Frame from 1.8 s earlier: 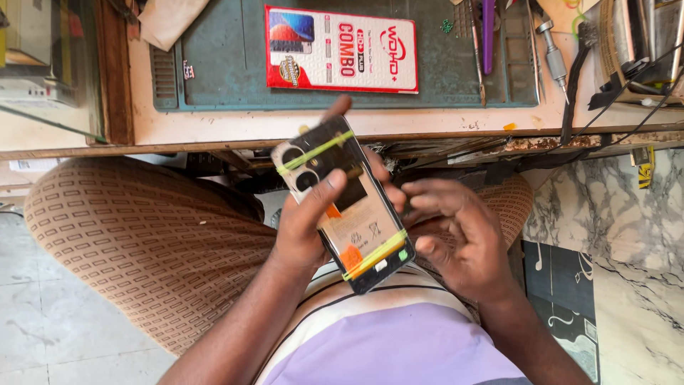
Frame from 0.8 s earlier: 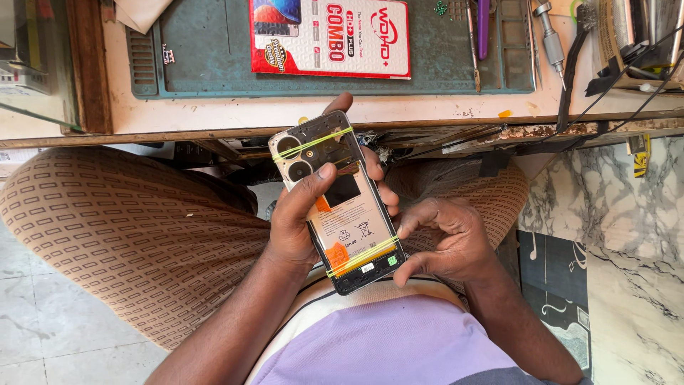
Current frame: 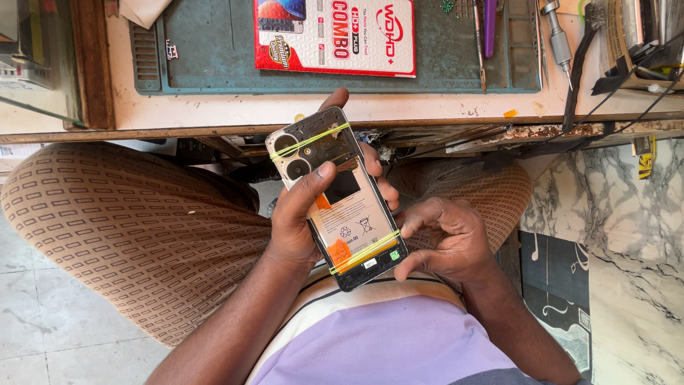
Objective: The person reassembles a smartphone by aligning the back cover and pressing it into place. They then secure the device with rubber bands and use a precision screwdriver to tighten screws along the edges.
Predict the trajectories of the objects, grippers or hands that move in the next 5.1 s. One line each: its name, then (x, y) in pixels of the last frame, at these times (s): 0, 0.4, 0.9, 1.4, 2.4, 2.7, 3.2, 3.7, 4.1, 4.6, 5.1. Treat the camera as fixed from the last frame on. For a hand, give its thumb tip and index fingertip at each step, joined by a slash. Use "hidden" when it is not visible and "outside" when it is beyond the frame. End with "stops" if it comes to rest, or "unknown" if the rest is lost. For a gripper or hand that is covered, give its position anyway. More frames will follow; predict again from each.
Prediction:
opened smartphone with rubber bands: (337, 199) (339, 201) (339, 202) (340, 207) (336, 46) (330, 33) (331, 33) (333, 33) (335, 31) (334, 34) (340, 38)
silver precision screwdriver: (559, 43) (559, 43) (559, 43) (559, 43) (559, 43) (559, 43) (559, 43) hidden hidden hidden (563, 27)
left hand: (329, 166)/(335, 93) (333, 167)/(337, 94) (332, 168)/(340, 94) (335, 174)/(342, 98) (307, 103)/outside (292, 77)/outside (304, 77)/outside (309, 82)/outside (306, 83)/outside (307, 86)/outside (314, 88)/outside
right hand: (407, 275)/(410, 234) (406, 279)/(411, 236) (406, 281)/(410, 240) (405, 285)/(408, 241) (374, 116)/outside (365, 86)/outside (443, 35)/outside (470, 32)/(483, 15) (535, 18)/(542, 11) (541, 32)/(559, 15) (556, 49)/(575, 29)

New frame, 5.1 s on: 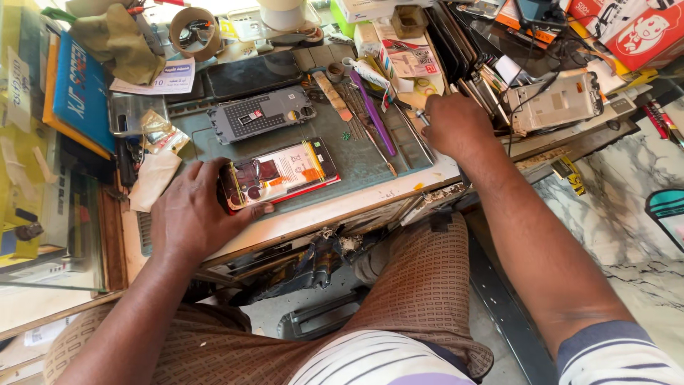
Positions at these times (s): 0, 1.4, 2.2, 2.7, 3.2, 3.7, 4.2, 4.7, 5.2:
silver precision screwdriver: (423, 118) (383, 104) (347, 166) (345, 171) (344, 174) (339, 160) (271, 153) (291, 141) (286, 138)
left hand: (266, 211)/(220, 162) (264, 209)/(221, 161) (308, 207)/(309, 190) (308, 210)/(309, 200) (306, 211)/(307, 201) (296, 211)/(291, 187) (239, 212)/(209, 158) (252, 201)/(248, 184) (255, 189)/(250, 185)
right hand: (425, 131)/(431, 116) (371, 108)/(395, 72) (339, 177)/(359, 130) (337, 180)/(359, 136) (336, 184)/(357, 140) (331, 168)/(349, 123) (263, 170)/(270, 112) (279, 149)/(305, 98) (276, 146)/(302, 93)

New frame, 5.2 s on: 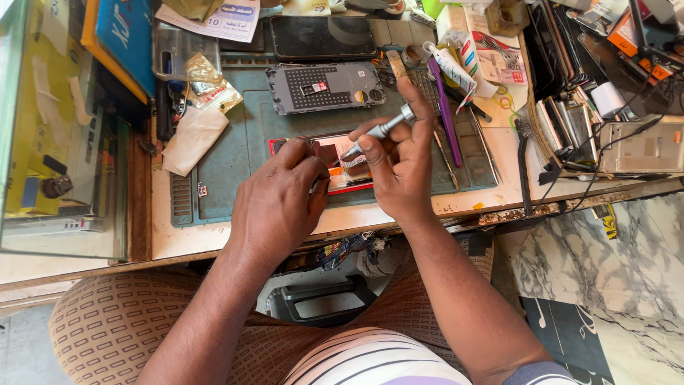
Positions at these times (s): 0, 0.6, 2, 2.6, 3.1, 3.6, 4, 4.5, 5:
silver precision screwdriver: (376, 133) (374, 132) (372, 133) (373, 134) (372, 136) (372, 139) (371, 141) (372, 143) (362, 164)
small white tissue scrap: hidden (343, 191) (342, 206) (349, 249) (265, 250) (128, 256) (102, 256) (74, 256) hidden
left hand: (326, 181)/(321, 175) (327, 195)/(326, 186) (324, 209)/(338, 199) (337, 254)/(338, 247) (264, 262)/(257, 254) (127, 269)/(117, 267) (91, 260)/(27, 283) (82, 269)/(19, 286) (248, 260)/(228, 256)
right hand: (364, 140)/(407, 85) (361, 137)/(401, 82) (360, 138)/(397, 83) (361, 139)/(398, 83) (361, 142)/(398, 89) (359, 148)/(397, 94) (360, 149)/(396, 97) (360, 151)/(394, 98) (348, 175)/(383, 116)

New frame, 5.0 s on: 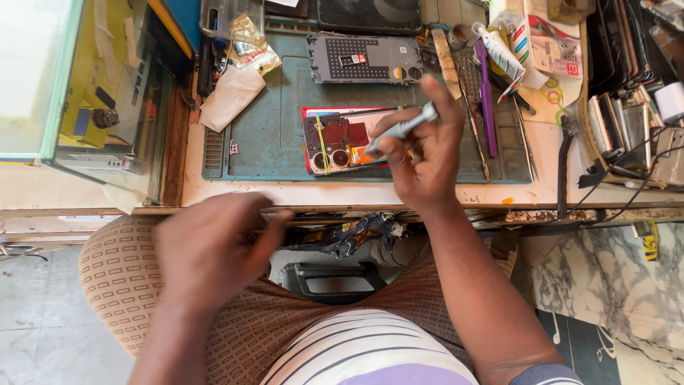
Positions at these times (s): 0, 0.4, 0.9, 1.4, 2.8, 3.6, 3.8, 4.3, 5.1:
silver precision screwdriver: (400, 130) (384, 134) (375, 139) (362, 125) (368, 123) (363, 128) (365, 127) (453, 91) (494, 81)
left hand: (276, 212)/(257, 204) (333, 184)/(299, 106) (327, 178)/(306, 104) (329, 168)/(304, 101) (326, 166)/(304, 100) (329, 166)/(307, 99) (330, 164)/(309, 97) (332, 166)/(310, 101) (334, 171)/(311, 102)
right hand: (384, 140)/(428, 83) (366, 151)/(398, 93) (360, 157)/(377, 98) (353, 142)/(360, 85) (354, 143)/(361, 86) (353, 147)/(360, 87) (351, 150)/(360, 87) (435, 101)/(488, 48) (480, 76)/(534, 37)

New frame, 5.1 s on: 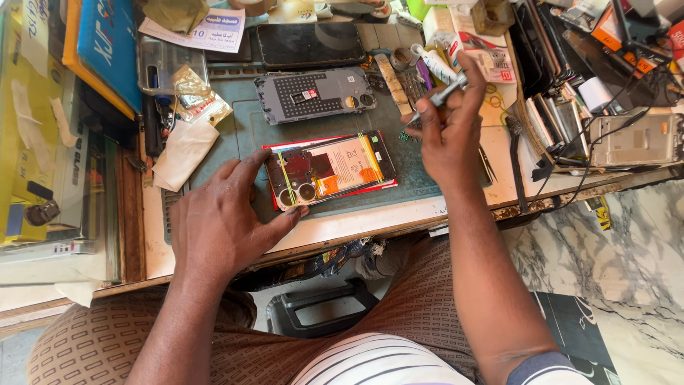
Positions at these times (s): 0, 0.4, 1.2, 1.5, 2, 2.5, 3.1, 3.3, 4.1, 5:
silver precision screwdriver: (437, 99) (454, 125) (473, 130) (466, 133) (457, 137) (431, 137) (427, 137) (426, 137) (433, 142) (432, 144)
right hand: (423, 97)/(464, 55) (437, 123)/(479, 80) (455, 130)/(503, 87) (447, 133)/(490, 96) (442, 136)/(487, 99) (412, 138)/(456, 90) (408, 136)/(451, 89) (410, 141)/(450, 92) (418, 140)/(453, 97) (416, 142)/(454, 100)

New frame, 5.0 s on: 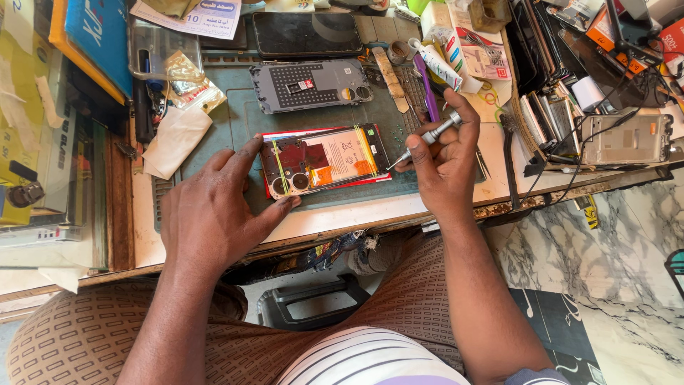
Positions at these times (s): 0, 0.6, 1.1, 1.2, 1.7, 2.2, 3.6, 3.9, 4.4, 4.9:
silver precision screwdriver: (427, 138) (430, 139) (425, 144) (420, 148) (413, 149) (410, 148) (412, 145) (446, 135) stops
right hand: (411, 136)/(451, 94) (413, 137)/(461, 94) (404, 144)/(452, 99) (394, 151)/(436, 108) (399, 161)/(413, 109) (400, 157)/(414, 106) (396, 160)/(416, 103) (431, 138)/(476, 89) (425, 135)/(461, 97) (429, 132)/(469, 94)

